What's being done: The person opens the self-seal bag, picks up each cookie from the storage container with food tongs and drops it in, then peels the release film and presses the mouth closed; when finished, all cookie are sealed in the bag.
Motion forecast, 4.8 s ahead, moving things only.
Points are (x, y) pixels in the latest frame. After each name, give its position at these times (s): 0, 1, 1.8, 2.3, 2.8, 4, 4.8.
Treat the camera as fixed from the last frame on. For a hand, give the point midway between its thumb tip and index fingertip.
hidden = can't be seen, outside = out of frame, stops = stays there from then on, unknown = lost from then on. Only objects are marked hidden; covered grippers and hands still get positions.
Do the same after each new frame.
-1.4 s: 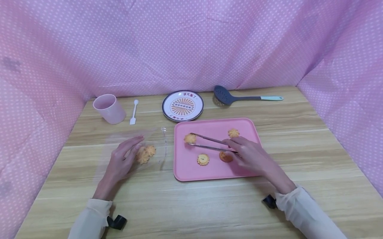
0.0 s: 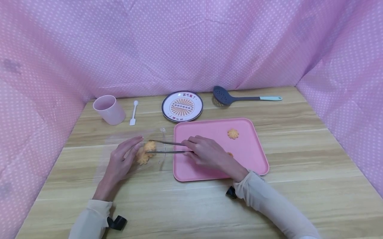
metal food tongs: (174, 148) (182, 148) (218, 143) (242, 143) (252, 144) (252, 144) (246, 142)
flower-shaped cookie: (233, 133) (233, 133) (233, 133) (233, 133) (233, 133) (232, 133) (224, 132)
right hand: (181, 150) (188, 151) (228, 148) (252, 149) (263, 151) (264, 152) (257, 150)

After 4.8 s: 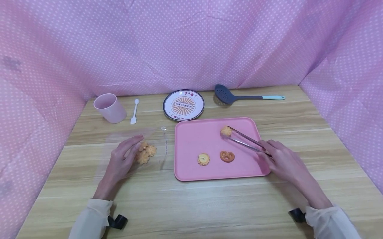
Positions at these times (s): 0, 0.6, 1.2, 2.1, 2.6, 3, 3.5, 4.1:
metal food tongs: (248, 142) (237, 141) (221, 143) (202, 146) (189, 149) (180, 149) (171, 150) (169, 150)
flower-shaped cookie: (226, 131) (213, 132) (198, 135) (177, 141) (165, 145) (156, 145) (146, 148) (145, 150)
right hand: (260, 150) (246, 148) (231, 148) (210, 150) (197, 152) (187, 152) (176, 153) (175, 152)

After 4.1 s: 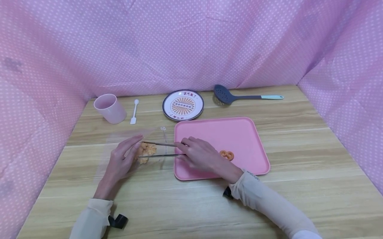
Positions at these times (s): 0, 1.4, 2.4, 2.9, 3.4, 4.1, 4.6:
metal food tongs: (168, 150) (217, 150) (228, 160) stops
right hand: (175, 152) (225, 155) (239, 164) stops

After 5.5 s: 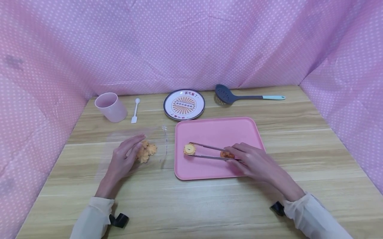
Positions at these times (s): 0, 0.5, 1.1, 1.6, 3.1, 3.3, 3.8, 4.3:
metal food tongs: (215, 153) (202, 149) (189, 148) (179, 148) (197, 149) (209, 151) (233, 154) (247, 159)
pale round swirl cookie: (190, 149) (176, 145) (162, 145) (153, 145) (146, 145) stops
right hand: (226, 157) (212, 152) (196, 151) (185, 152) (205, 154) (217, 157) (244, 159) (258, 165)

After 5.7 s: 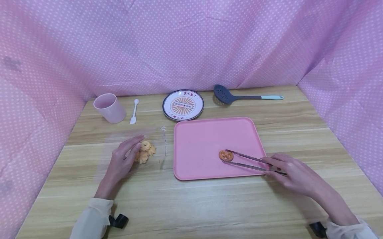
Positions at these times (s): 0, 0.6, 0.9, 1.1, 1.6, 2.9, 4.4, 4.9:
metal food tongs: (254, 163) (249, 161) (247, 160) (245, 159) (235, 154) (204, 148) (178, 149) (172, 151)
brown pretzel-shaped cookie: (226, 155) (223, 153) (220, 152) (219, 152) (209, 148) (179, 144) (153, 147) (146, 149)
right hand: (265, 169) (260, 166) (259, 165) (257, 164) (246, 159) (213, 151) (184, 153) (177, 154)

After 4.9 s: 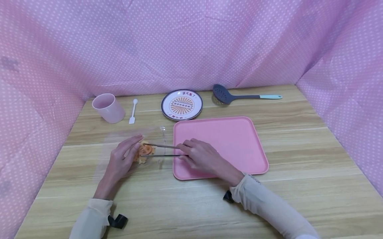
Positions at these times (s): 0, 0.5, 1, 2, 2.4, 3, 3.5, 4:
metal food tongs: (171, 151) (166, 152) (164, 153) (190, 147) (208, 143) (237, 136) (262, 137) (277, 138)
right hand: (176, 154) (172, 155) (170, 155) (196, 150) (217, 147) (245, 145) (268, 146) (283, 149)

